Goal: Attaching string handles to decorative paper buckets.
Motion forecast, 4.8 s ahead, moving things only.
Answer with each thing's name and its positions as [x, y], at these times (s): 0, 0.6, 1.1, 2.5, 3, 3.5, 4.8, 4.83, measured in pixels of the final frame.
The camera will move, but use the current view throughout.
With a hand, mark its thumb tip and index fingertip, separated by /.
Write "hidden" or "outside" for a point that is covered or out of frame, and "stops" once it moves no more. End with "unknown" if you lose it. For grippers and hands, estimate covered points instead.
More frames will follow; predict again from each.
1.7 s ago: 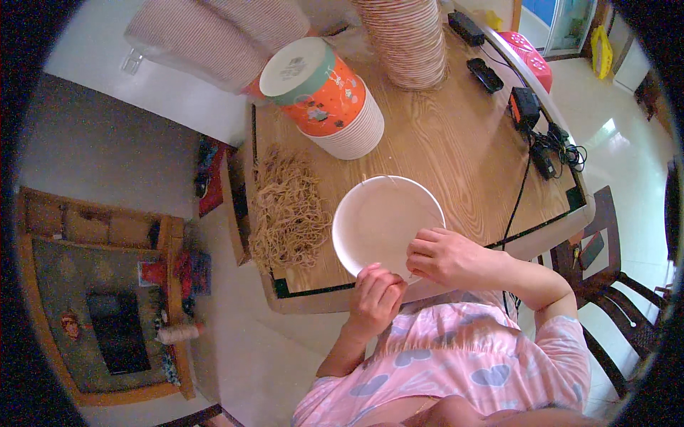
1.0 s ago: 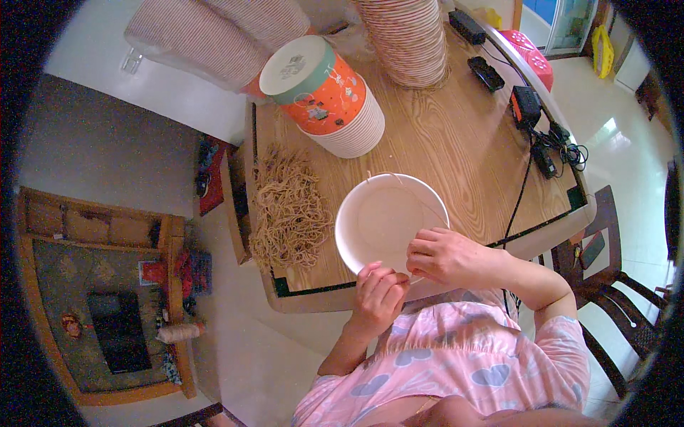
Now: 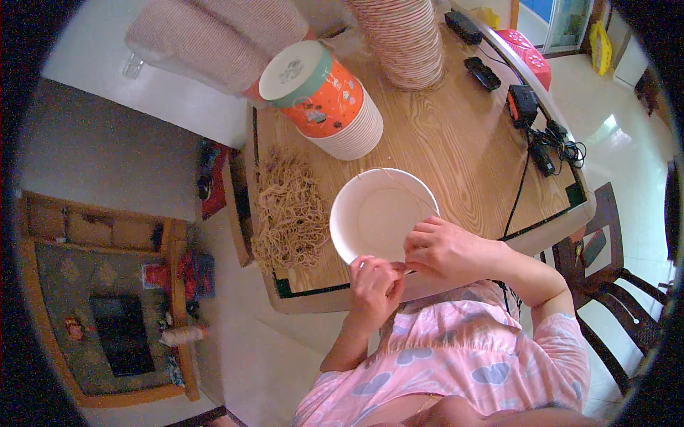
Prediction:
paper bucket with white interior: [384, 220] [371, 204] [374, 203] [378, 205] [382, 206] [383, 210] [392, 195] [392, 194]
tan string handle: [411, 194] [379, 166] [383, 166] [391, 171] [399, 174] [384, 220] [396, 211] [396, 211]
left hand: [399, 276]/[396, 276] [392, 247]/[387, 236] [408, 240]/[398, 225] [411, 238]/[406, 217] [410, 252]/[417, 236] [407, 288]/[413, 278] [407, 257]/[396, 250] [407, 256]/[397, 250]
right hand: [415, 272]/[415, 264] [407, 246]/[411, 235] [412, 244]/[418, 234] [417, 249]/[420, 237] [424, 250]/[422, 240] [429, 252]/[427, 243] [431, 253]/[434, 250] [431, 254]/[434, 251]

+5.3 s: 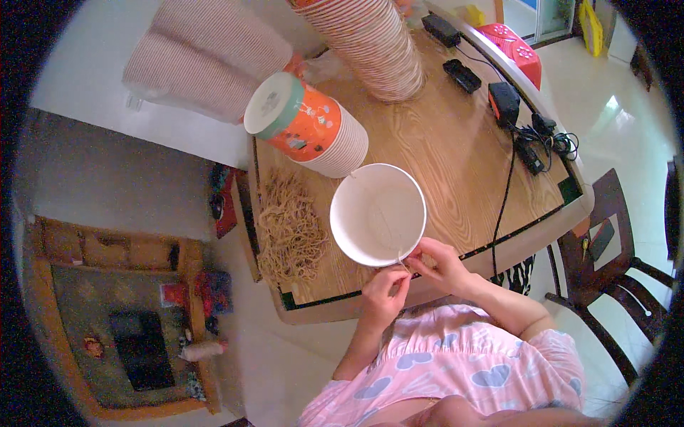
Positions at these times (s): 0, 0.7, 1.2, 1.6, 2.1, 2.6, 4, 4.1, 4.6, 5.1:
paper bucket with white interior: [378, 215] [376, 212] [377, 211] [378, 209] [386, 202] [383, 207] [381, 207] [383, 207] [374, 214] [377, 213]
tan string handle: [389, 227] [381, 228] [366, 230] [370, 223] [384, 215] [389, 217] [385, 219] [386, 218] [379, 224] [385, 222]
left hand: [407, 275]/[405, 271] [398, 264]/[392, 260] [389, 288]/[383, 288] [383, 263]/[394, 264] [403, 257]/[406, 252] [407, 267]/[413, 264] [398, 257]/[412, 252] [399, 258]/[411, 257] [397, 271]/[406, 273] [391, 268]/[402, 256]
right hand: [413, 262]/[412, 255] [411, 261]/[411, 256] [411, 264]/[412, 259] [413, 259]/[409, 253] [422, 269]/[417, 264] [423, 259]/[421, 256] [430, 252]/[427, 249] [433, 255]/[430, 252] [429, 258]/[426, 255] [418, 260]/[417, 257]

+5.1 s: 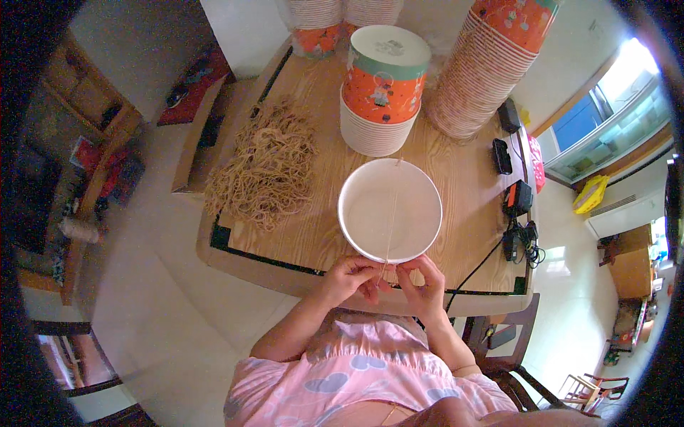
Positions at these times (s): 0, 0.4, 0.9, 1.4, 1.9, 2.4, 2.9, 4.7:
tan string handle: [392, 222] [393, 218] [392, 218] [395, 220] [394, 224] [390, 222] [390, 221] [373, 225]
left hand: [374, 267]/[388, 261] [372, 264]/[387, 262] [385, 272]/[388, 272] [382, 280]/[384, 270] [387, 286]/[390, 274] [389, 279]/[393, 273] [393, 270]/[400, 277] [378, 270]/[385, 278]

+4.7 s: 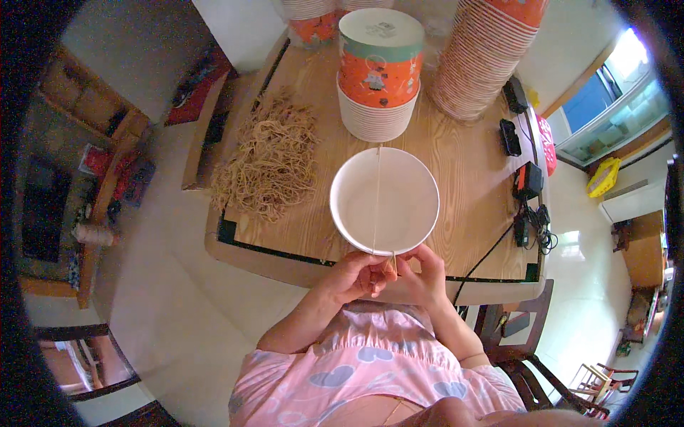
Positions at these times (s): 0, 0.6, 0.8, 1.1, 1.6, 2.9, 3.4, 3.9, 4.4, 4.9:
paper bucket with white interior: [385, 201] [376, 204] [367, 205] [370, 202] [373, 200] [374, 198] stops
tan string handle: [376, 211] [372, 215] [362, 215] [364, 211] [366, 210] [375, 208] stops
left hand: [382, 258]/[389, 266] [381, 259]/[385, 268] [373, 262]/[377, 269] [365, 258]/[369, 263] [361, 258]/[368, 268] [378, 261]/[383, 259] [375, 257]/[380, 259] stops
right hand: [399, 262]/[399, 256] [397, 261]/[397, 256] [390, 263]/[389, 256] [388, 263]/[386, 256] [383, 265]/[383, 257] [398, 261]/[399, 255] [397, 260]/[399, 256] [398, 261]/[400, 257] [397, 265]/[399, 261] [392, 260]/[397, 259]

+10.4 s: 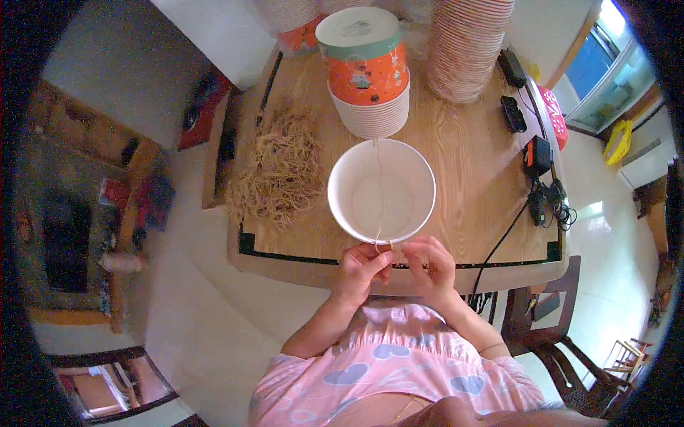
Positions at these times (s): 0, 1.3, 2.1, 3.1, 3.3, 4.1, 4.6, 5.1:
left hand: [387, 253]/[391, 252] [376, 254]/[373, 248] stops
right hand: [409, 258]/[405, 248] [391, 255]/[394, 254] [389, 254]/[386, 249] [391, 259]/[395, 254] [390, 260]/[394, 256] [392, 254]/[387, 249] [392, 254]/[393, 247] [391, 249]/[387, 254]

